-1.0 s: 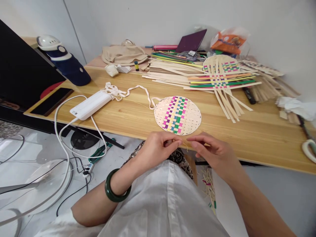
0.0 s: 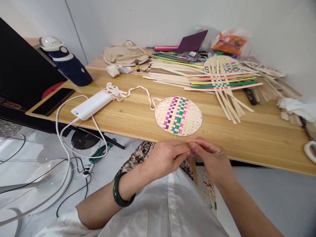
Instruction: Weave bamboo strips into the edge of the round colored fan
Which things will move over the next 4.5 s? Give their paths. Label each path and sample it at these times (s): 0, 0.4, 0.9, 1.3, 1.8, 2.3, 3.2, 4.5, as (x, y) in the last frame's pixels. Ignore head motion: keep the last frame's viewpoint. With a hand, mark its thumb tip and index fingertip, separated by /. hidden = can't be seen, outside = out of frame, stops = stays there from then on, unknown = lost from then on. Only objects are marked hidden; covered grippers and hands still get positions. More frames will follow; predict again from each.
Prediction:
left hand: (188, 152)/(189, 157) (182, 145)/(184, 147) (182, 144)/(184, 146) (183, 146)/(189, 146) (186, 151)/(190, 152) (188, 151)/(188, 154) (183, 144)/(183, 147) (177, 142)/(175, 149)
right hand: (192, 145)/(189, 145) (191, 149)/(188, 149) (191, 149)/(192, 154) (191, 150)/(189, 153) (191, 150)/(191, 155) (190, 150)/(188, 152) (191, 151)/(196, 155) (192, 145)/(192, 146)

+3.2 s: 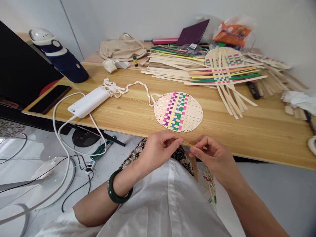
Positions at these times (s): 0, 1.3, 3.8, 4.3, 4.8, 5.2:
left hand: (183, 140)/(183, 144) (177, 139)/(175, 146) (144, 77)/(146, 79) (138, 75)/(138, 75) (144, 77)/(146, 78) (146, 78)/(148, 79)
right hand: (191, 148)/(196, 151) (192, 142)/(192, 142) (280, 76)/(279, 75) (212, 84)/(212, 86) (219, 83)/(221, 87) (221, 88)/(226, 83)

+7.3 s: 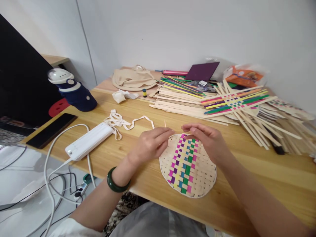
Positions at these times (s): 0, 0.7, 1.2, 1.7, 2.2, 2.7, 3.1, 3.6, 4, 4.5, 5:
round woven fan with colored stripes: (188, 165) (188, 165) (188, 165) (187, 166) (189, 170) (195, 178) (196, 185) (196, 186) (199, 187) (199, 185) (198, 184)
long cream edging ribbon: (128, 126) (128, 126) (128, 126) (128, 126) (128, 126) (140, 125) (144, 126) stops
left hand: (167, 140)/(175, 134) (174, 148)/(177, 145) (170, 135)/(170, 135) (173, 142)/(169, 139) (177, 139)/(172, 135) (184, 144)/(185, 141) (190, 148)/(192, 145) (189, 152)/(189, 148) (187, 143)/(190, 145) (184, 143)/(188, 145) (185, 143)/(186, 147)

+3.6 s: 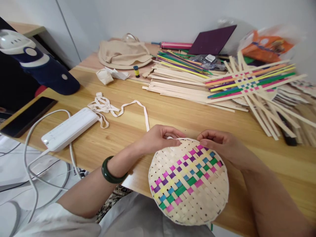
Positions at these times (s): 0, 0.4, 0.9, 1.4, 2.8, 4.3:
round woven fan with colored stripes: (189, 182) (192, 183) (193, 182) (192, 180) (186, 168) (187, 171)
left hand: (184, 144)/(186, 138) (183, 133)/(187, 136) (179, 133)/(184, 135) (180, 134)/(182, 138) (188, 126)/(187, 134) (186, 123)/(187, 129)
right hand: (198, 141)/(199, 146) (196, 141)/(201, 149) (197, 140)/(201, 147) (197, 139)/(201, 146) (197, 133)/(198, 140) (195, 136)/(197, 143)

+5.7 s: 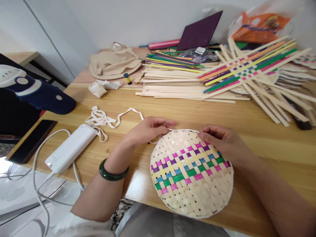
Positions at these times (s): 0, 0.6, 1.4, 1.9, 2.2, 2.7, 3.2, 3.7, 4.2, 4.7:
left hand: (170, 131)/(178, 125) (173, 129)/(177, 127) (172, 129)/(178, 130) (172, 130)/(179, 130) (179, 125)/(174, 132) (182, 131)/(186, 129) (182, 127)/(184, 128) (182, 131)/(185, 129) (184, 128)/(184, 134) (187, 131)/(184, 137)

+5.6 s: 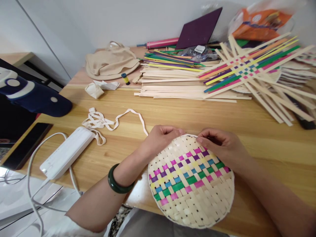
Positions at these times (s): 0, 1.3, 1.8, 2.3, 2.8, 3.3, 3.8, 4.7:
round woven fan with colored stripes: (191, 181) (195, 186) (198, 191) (201, 191) (210, 194) (203, 193) (204, 191) (204, 196)
left hand: (187, 131)/(184, 142) (189, 139)/(185, 143) (193, 144)/(192, 147) (194, 145)/(192, 147) (195, 147)/(193, 147) (192, 146)/(190, 147) stops
right hand: (196, 138)/(199, 145) (204, 130)/(197, 126) (196, 145)/(192, 146) (198, 146)/(194, 149) (199, 148)/(194, 148) (195, 154)/(190, 149) (197, 152)/(196, 146) (201, 141)/(197, 140)

